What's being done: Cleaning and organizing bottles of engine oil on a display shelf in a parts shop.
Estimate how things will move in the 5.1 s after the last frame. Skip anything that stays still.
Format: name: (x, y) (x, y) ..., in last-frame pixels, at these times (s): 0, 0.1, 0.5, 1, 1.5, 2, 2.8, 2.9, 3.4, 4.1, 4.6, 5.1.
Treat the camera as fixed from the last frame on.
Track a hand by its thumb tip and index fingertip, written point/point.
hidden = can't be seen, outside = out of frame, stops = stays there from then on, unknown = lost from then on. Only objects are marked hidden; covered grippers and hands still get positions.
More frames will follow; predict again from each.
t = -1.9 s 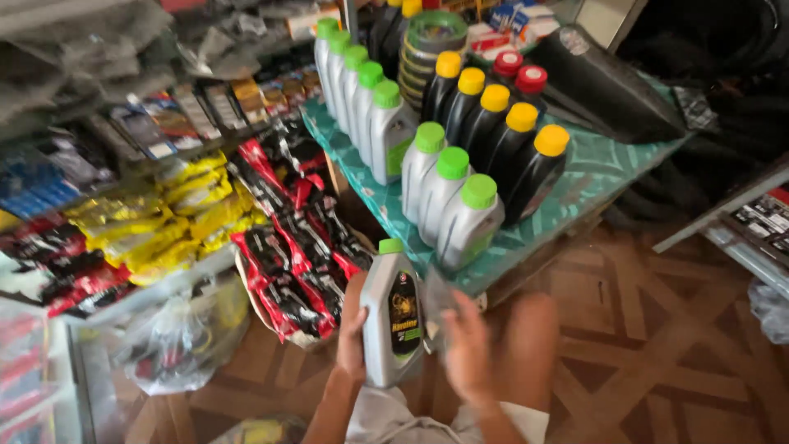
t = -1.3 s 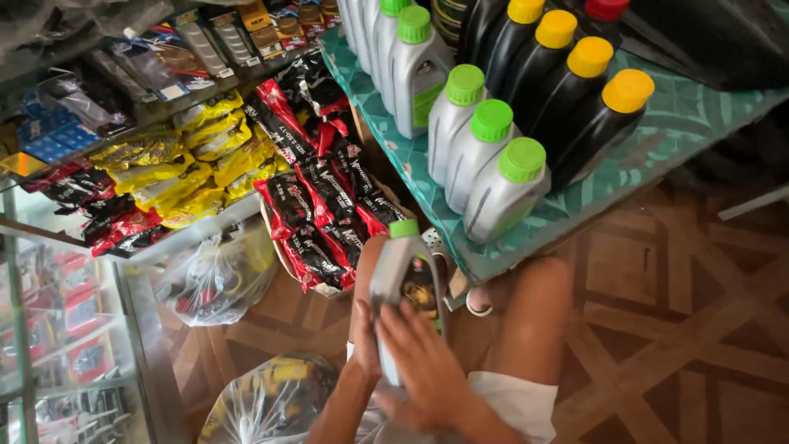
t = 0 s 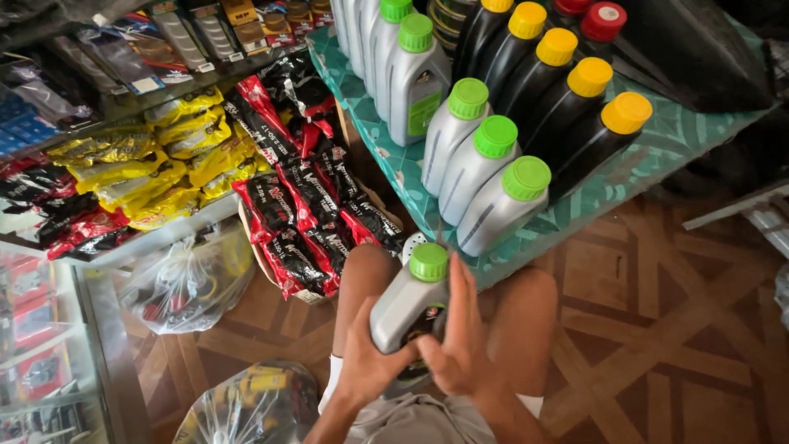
grey oil bottle with green cap: (409, 311) (402, 302) (403, 321) (399, 319) (424, 293) (417, 326) (411, 344) (411, 343) (367, 328) (399, 299) (389, 293) (398, 299)
dark grey cleaning cloth: (440, 247) (428, 240) hidden hidden hidden hidden hidden hidden hidden (451, 340) (449, 328) (417, 231)
left hand: (422, 344)/(399, 300) (421, 337)/(399, 299) (404, 346)/(385, 290) (401, 345)/(388, 281) (459, 330)/(361, 248) (427, 367)/(406, 286) (381, 376)/(428, 328) (371, 366)/(430, 322) (312, 324)/(382, 259) (435, 333)/(391, 274) (410, 326)/(383, 278) (430, 333)/(404, 275)
right hand: (417, 329)/(461, 255) (401, 340)/(444, 264) (421, 386)/(440, 313) (408, 383)/(429, 316) (448, 369)/(464, 317) (432, 368)/(451, 270) (440, 397)/(451, 291) (438, 392)/(444, 279) (399, 411)/(420, 313) (456, 322)/(450, 286) (455, 358)/(458, 285) (385, 376)/(432, 262)

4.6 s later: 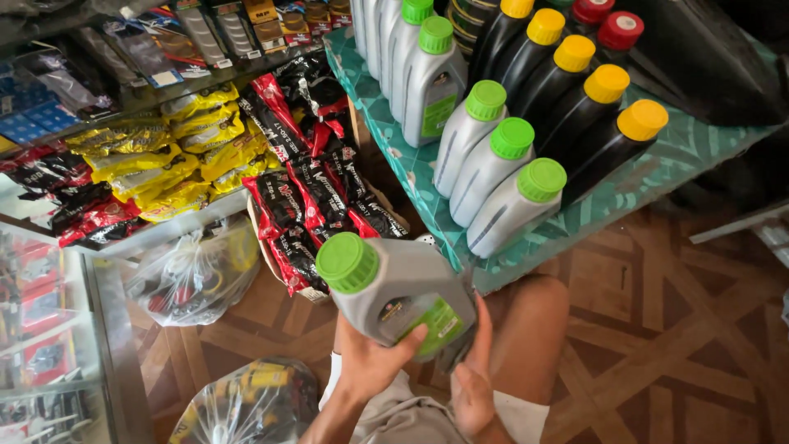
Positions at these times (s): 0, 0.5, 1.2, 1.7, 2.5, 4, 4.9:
grey oil bottle with green cap: (401, 296) (410, 302) (427, 330) (415, 337) (389, 259) (445, 111) (449, 113)
dark grey cleaning cloth: (459, 335) (436, 235) (459, 257) (435, 255) (413, 343) (490, 73) (579, 193)
left hand: (421, 330)/(396, 281) (441, 338)/(416, 279) (427, 370)/(437, 309) (411, 371)/(422, 316) (397, 291)/(383, 241) (425, 118)/(394, 84) (457, 202)/(429, 177)
right hand: (464, 365)/(470, 293) (397, 379)/(450, 267) (437, 342)/(460, 281) (422, 318)/(430, 280) (422, 346)/(418, 330) (474, 78)/(462, 48) (568, 203)/(598, 167)

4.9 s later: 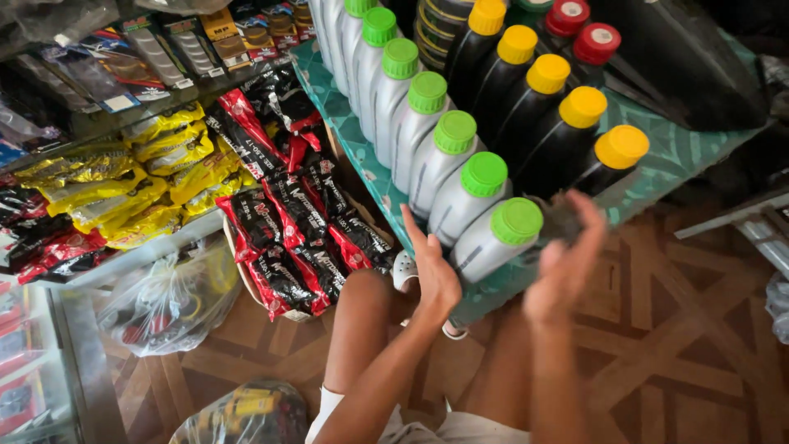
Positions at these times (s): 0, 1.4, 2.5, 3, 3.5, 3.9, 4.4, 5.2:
grey oil bottle with green cap: (392, 106) (397, 112) (376, 107) (328, 272) (401, 348) (383, 339) (384, 357) (398, 350)
dark grey cleaning cloth: (555, 227) (519, 266) (543, 294) (458, 373) (416, 279) (410, 325) (402, 377) hidden
left hand: (430, 236)/(401, 205) (422, 74)/(400, 42) (384, 137)/(361, 115) (304, 272)/(303, 250) (400, 336)/(403, 311) (360, 326)/(363, 294) (361, 338)/(359, 296) (364, 332)/(382, 313)
right hand: (545, 240)/(573, 196) (493, 289)/(536, 238) (535, 314)/(565, 279) (467, 369)/(469, 348) (377, 367)/(408, 295) (373, 442)/(405, 366) outside/(395, 394) (380, 431)/(423, 377)

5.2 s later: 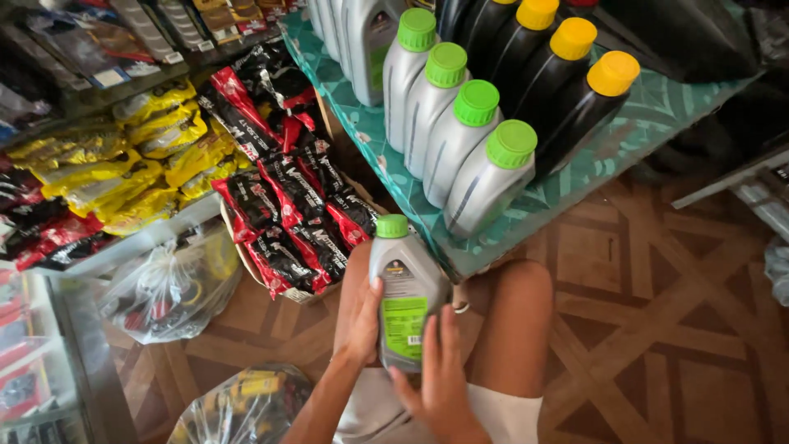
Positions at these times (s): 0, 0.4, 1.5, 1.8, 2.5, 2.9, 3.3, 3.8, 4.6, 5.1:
grey oil bottle with green cap: (407, 296) (424, 308) (440, 325) (439, 326) (445, 329) (442, 335) (421, 311) (415, 298) (410, 302) (416, 319)
dark grey cleaning cloth: hidden hidden hidden hidden (486, 343) (473, 341) (455, 339) (434, 336) hidden hidden
left hand: (373, 281)/(389, 267) (403, 289)/(416, 273) (441, 327)/(433, 289) (441, 340)/(432, 289) (447, 352)/(441, 295) (441, 335)/(435, 295) (400, 303)/(401, 275) (395, 290)/(399, 272) (392, 304)/(388, 267) (403, 328)/(401, 287)
right hand: (393, 370)/(432, 318) (422, 368)/(470, 302) (458, 349)/(452, 317) (459, 350)/(457, 312) (461, 355)/(462, 312) (453, 327)/(477, 279) (405, 377)/(429, 318) (405, 410)/(433, 350) (418, 399)/(462, 337) (421, 379)/(455, 328)

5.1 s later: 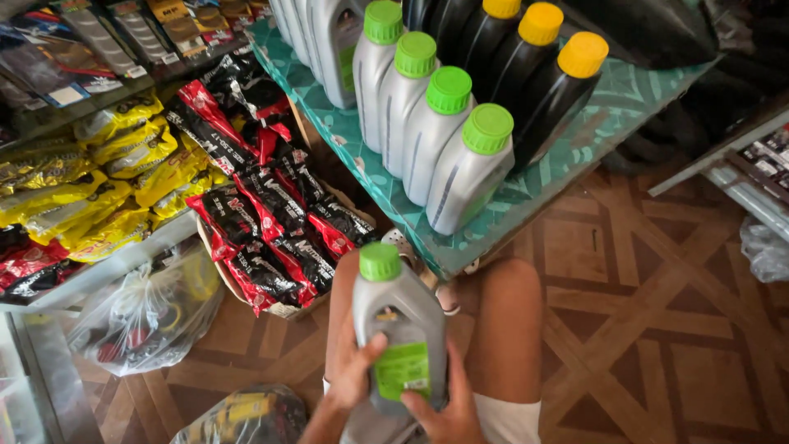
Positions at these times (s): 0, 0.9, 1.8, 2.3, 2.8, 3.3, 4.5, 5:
grey oil bottle with green cap: (398, 331) (405, 325) (380, 329) (388, 319) (420, 344) (418, 359) (382, 342) (427, 309)
left hand: (384, 343)/(380, 297) (425, 367)/(388, 279) (342, 343)/(375, 317) (352, 337)/(382, 323) (406, 363)/(407, 326) (372, 375)/(425, 357) (338, 364)/(376, 314) (455, 376)/(353, 290)
right hand: (408, 395)/(440, 336) (420, 395)/(424, 290) (404, 413)/(392, 375) (361, 440)/(378, 357) (454, 349)/(467, 273) (477, 364)/(448, 289) (418, 420)/(420, 346) (405, 431)/(428, 351)

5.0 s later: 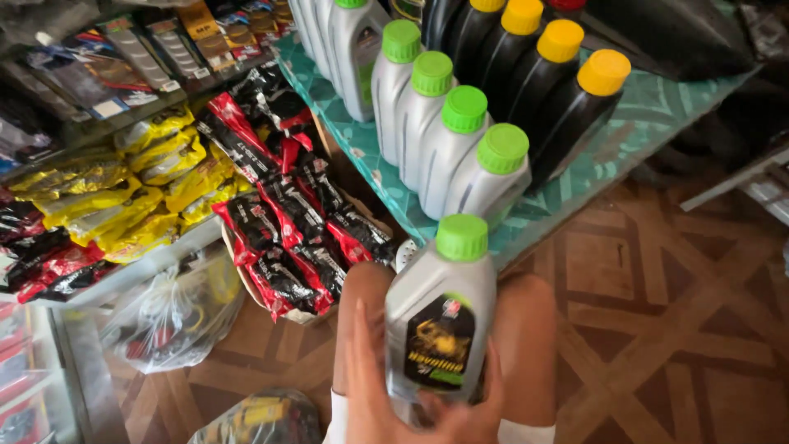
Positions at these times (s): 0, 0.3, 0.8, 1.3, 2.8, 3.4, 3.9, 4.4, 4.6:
grey oil bottle with green cap: (441, 321) (407, 340) (382, 338) (414, 360) (430, 379) (355, 360) (344, 338) (350, 283) (326, 266)
dark grey cleaning cloth: hidden hidden (415, 366) hidden (410, 324) hidden hidden (414, 361) (416, 345)
left hand: (468, 391)/(368, 299) (447, 400)/(360, 301) (378, 388)/(376, 322) outside/(420, 397) (410, 421)/(422, 353) (341, 397)/(351, 344) (351, 380)/(348, 323) (380, 324)/(364, 291) (365, 305)/(338, 272)

